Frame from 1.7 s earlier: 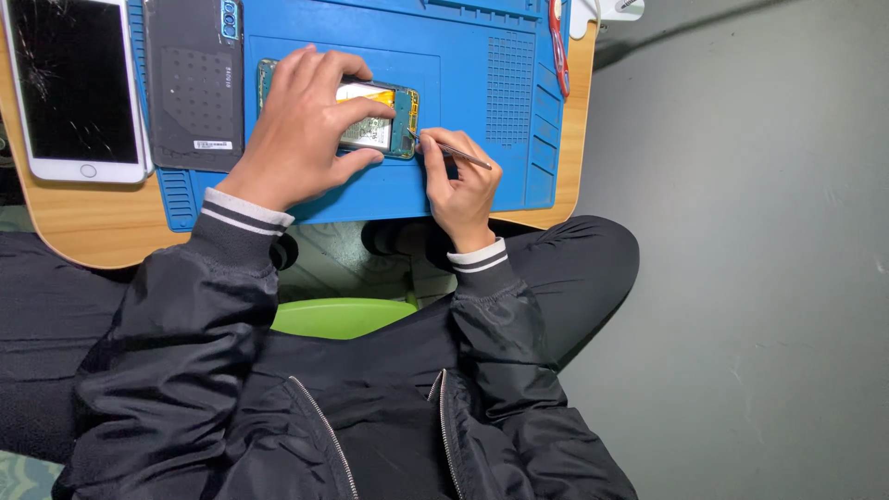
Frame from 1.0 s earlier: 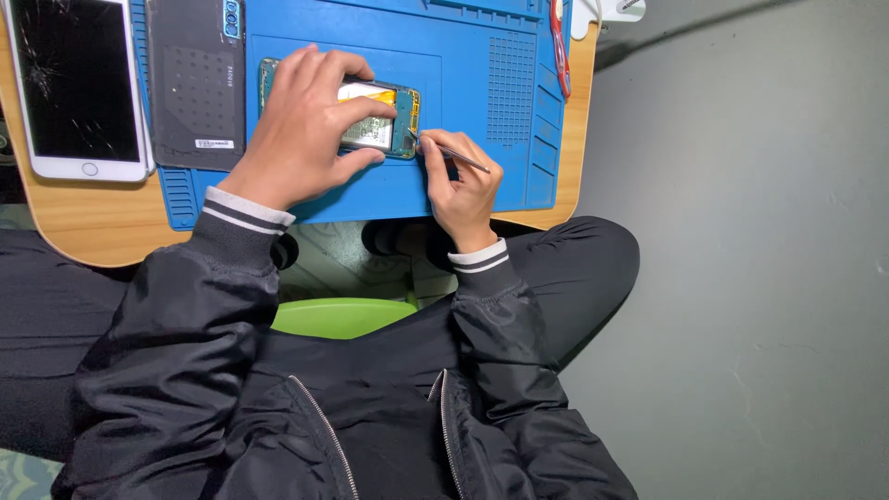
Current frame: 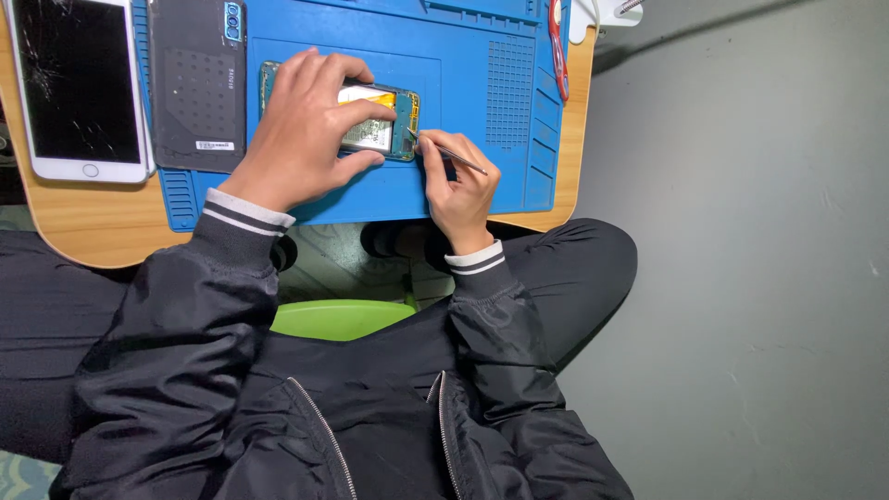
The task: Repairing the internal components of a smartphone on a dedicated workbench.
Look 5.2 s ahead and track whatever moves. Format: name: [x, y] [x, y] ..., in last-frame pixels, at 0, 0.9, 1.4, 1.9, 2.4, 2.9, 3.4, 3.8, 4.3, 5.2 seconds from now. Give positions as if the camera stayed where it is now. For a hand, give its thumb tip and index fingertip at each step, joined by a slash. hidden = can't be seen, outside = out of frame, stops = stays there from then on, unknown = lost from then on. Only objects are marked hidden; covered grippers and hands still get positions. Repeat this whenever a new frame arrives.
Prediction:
curved metal tweezers: [450, 153] [448, 153] [447, 155] [451, 154] [448, 175] [444, 202] [452, 190] [502, 174] [514, 161] [500, 161]
left hand: [382, 158]/[389, 112] [382, 158]/[388, 113] [381, 160]/[387, 115] [382, 159]/[388, 113] [399, 158]/[390, 126] [381, 160]/[380, 165] [384, 150]/[386, 157] [415, 212]/[410, 217] [421, 261]/[419, 213] [390, 184]/[383, 202]
right hand: [427, 141]/[420, 135] [425, 140]/[418, 135] [425, 142]/[419, 139] [429, 140]/[422, 135] [419, 161]/[411, 160] [406, 186]/[404, 178] [417, 178]/[417, 167] [474, 158]/[471, 151] [487, 143]/[481, 137] [473, 146]/[469, 139]

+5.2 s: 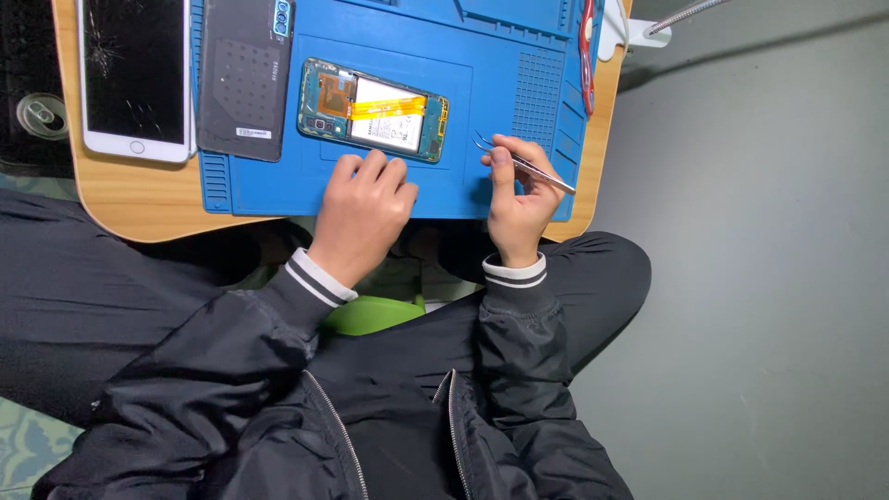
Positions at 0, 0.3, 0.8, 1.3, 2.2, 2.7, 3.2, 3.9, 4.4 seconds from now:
curved metal tweezers: [525, 165] [522, 165] [524, 166] [522, 161] [492, 151] [478, 159] [470, 161] stops
left hand: [410, 178]/[401, 196] [407, 178]/[403, 201] [435, 254]/[413, 267] [398, 201]/[388, 195] [409, 154]/[422, 79] stops
right hand: [498, 147]/[495, 140] [496, 148]/[492, 141] [495, 147]/[492, 140] [497, 144]/[498, 135] [469, 138]/[474, 127] [456, 146]/[455, 132] [448, 145]/[449, 131] stops

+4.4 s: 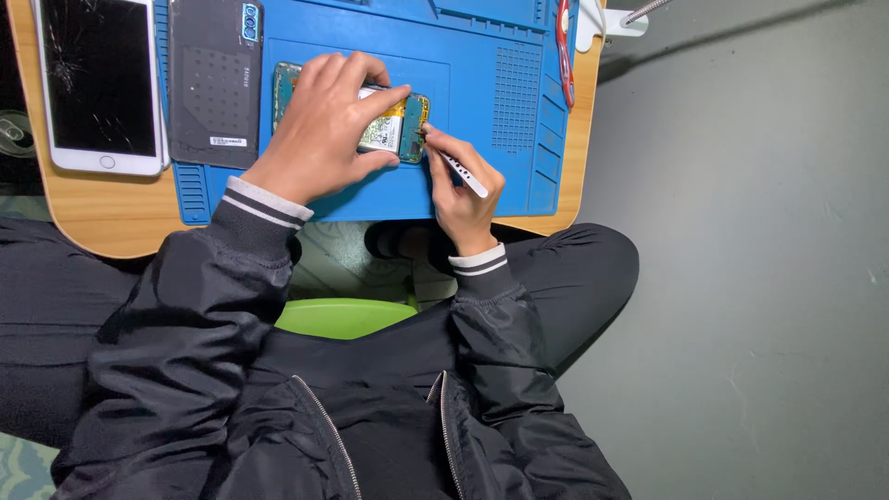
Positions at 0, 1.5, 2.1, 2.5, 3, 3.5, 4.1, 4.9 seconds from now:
opened teal smartphone: [351, 114] [350, 112] [350, 113] [350, 111] [354, 115] [408, 100] [371, 118] [352, 112]
curved metal tweezers: [453, 162] [453, 162] [453, 160] [453, 159] [483, 151] [502, 164] [494, 168] [447, 154]
left hand: [396, 161]/[406, 87] [396, 160]/[406, 86] [395, 161]/[404, 87] [395, 160]/[404, 87] [392, 153]/[415, 86] [382, 117]/[327, 54] [361, 120]/[362, 91] [374, 154]/[330, 74]
right hand: [429, 149]/[428, 136] [428, 147]/[428, 136] [429, 145]/[429, 135] [429, 142]/[428, 132] [471, 129]/[465, 110] [475, 134]/[483, 124] [480, 144]/[478, 111] [428, 142]/[425, 138]

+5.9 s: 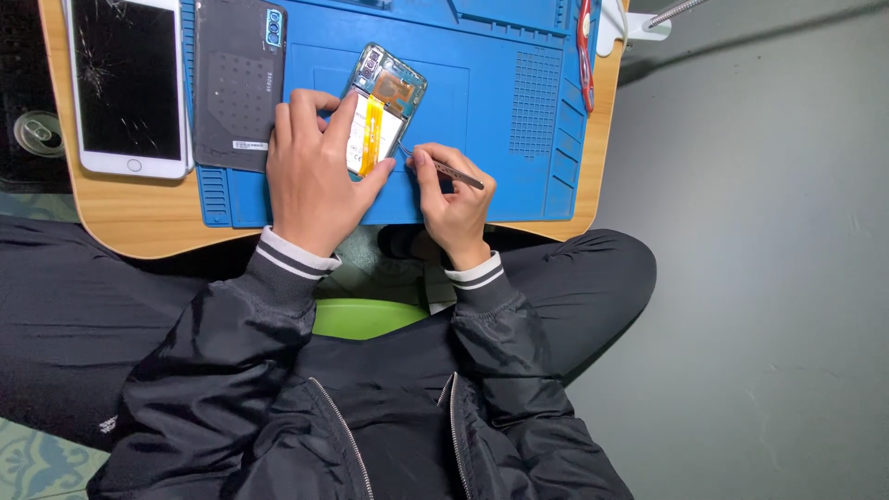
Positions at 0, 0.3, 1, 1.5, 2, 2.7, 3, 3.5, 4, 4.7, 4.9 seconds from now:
curved metal tweezers: [443, 168] [440, 170] [435, 173] [434, 178] [437, 173] [436, 175] [433, 177] [440, 176] [446, 189] [467, 157] [461, 158]
left hand: [390, 161]/[354, 102] [390, 159]/[352, 101] [391, 160]/[352, 97] [391, 158]/[352, 97] [390, 157]/[352, 100] [389, 156]/[352, 99] [390, 158]/[352, 99] [388, 158]/[352, 99] [390, 158]/[388, 158] [425, 266]/[419, 264] [425, 214]/[390, 220]
right hand: [422, 155]/[416, 153] [420, 154]/[414, 154] [417, 156]/[410, 156] [415, 158]/[407, 158] [418, 155]/[411, 151] [417, 154]/[408, 153] [415, 156]/[407, 155] [420, 157]/[415, 155] [416, 175]/[410, 169] [446, 148]/[448, 138] [435, 146]/[436, 142]

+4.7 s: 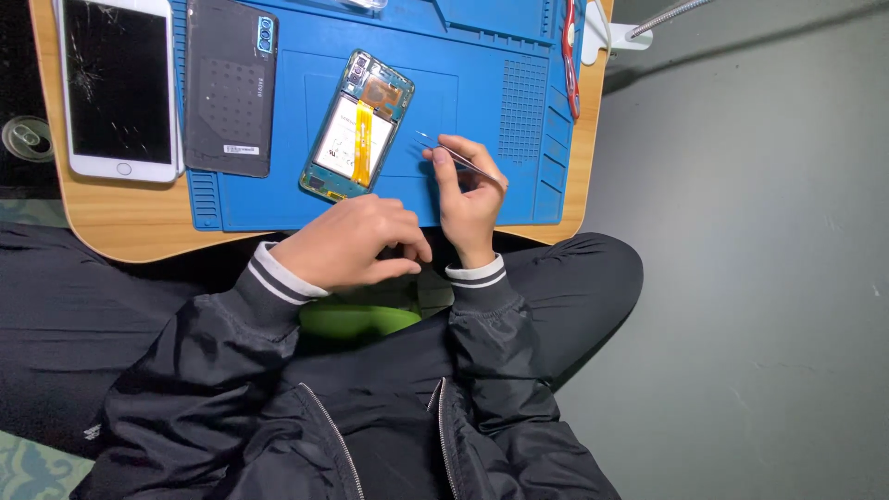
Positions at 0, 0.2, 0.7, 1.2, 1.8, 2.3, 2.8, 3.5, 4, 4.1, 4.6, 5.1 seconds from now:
curved metal tweezers: [458, 158] [453, 159] [438, 163] stops
left hand: [418, 266]/[411, 264] [417, 214]/[382, 221] [385, 173]/[362, 117] stops
right hand: [437, 149]/[440, 139] [426, 148]/[428, 144] [418, 151]/[411, 153] stops

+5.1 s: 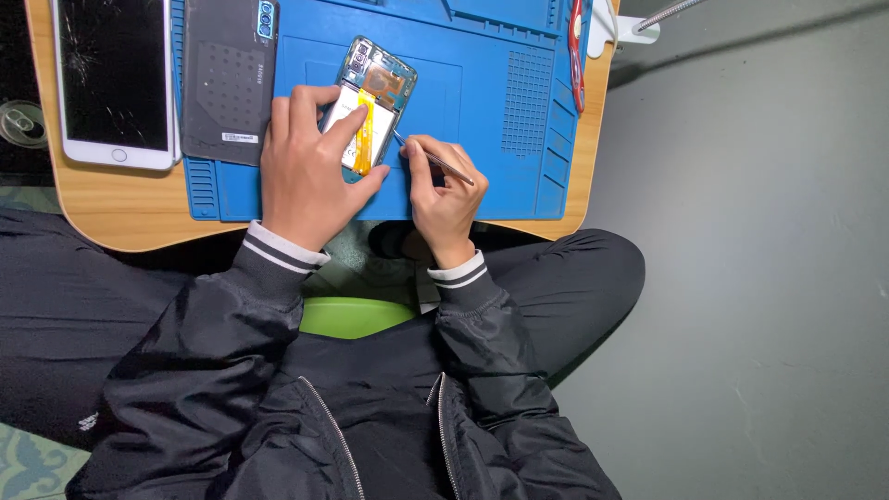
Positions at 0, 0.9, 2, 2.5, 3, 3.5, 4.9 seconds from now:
curved metal tweezers: [436, 161] [437, 158] [437, 157] [440, 158] [438, 159] [439, 158] [484, 173]
left hand: [381, 167]/[362, 111] [381, 166]/[363, 110] [381, 166]/[363, 112] [380, 164]/[362, 112] [381, 161]/[364, 109] [381, 163]/[364, 110] [403, 208]/[397, 212]
right hand: [415, 143]/[408, 144] [414, 142]/[409, 139] [413, 140]/[409, 139] [418, 138]/[409, 142] [415, 139]/[407, 143] [418, 137]/[410, 139] [455, 155]/[451, 152]

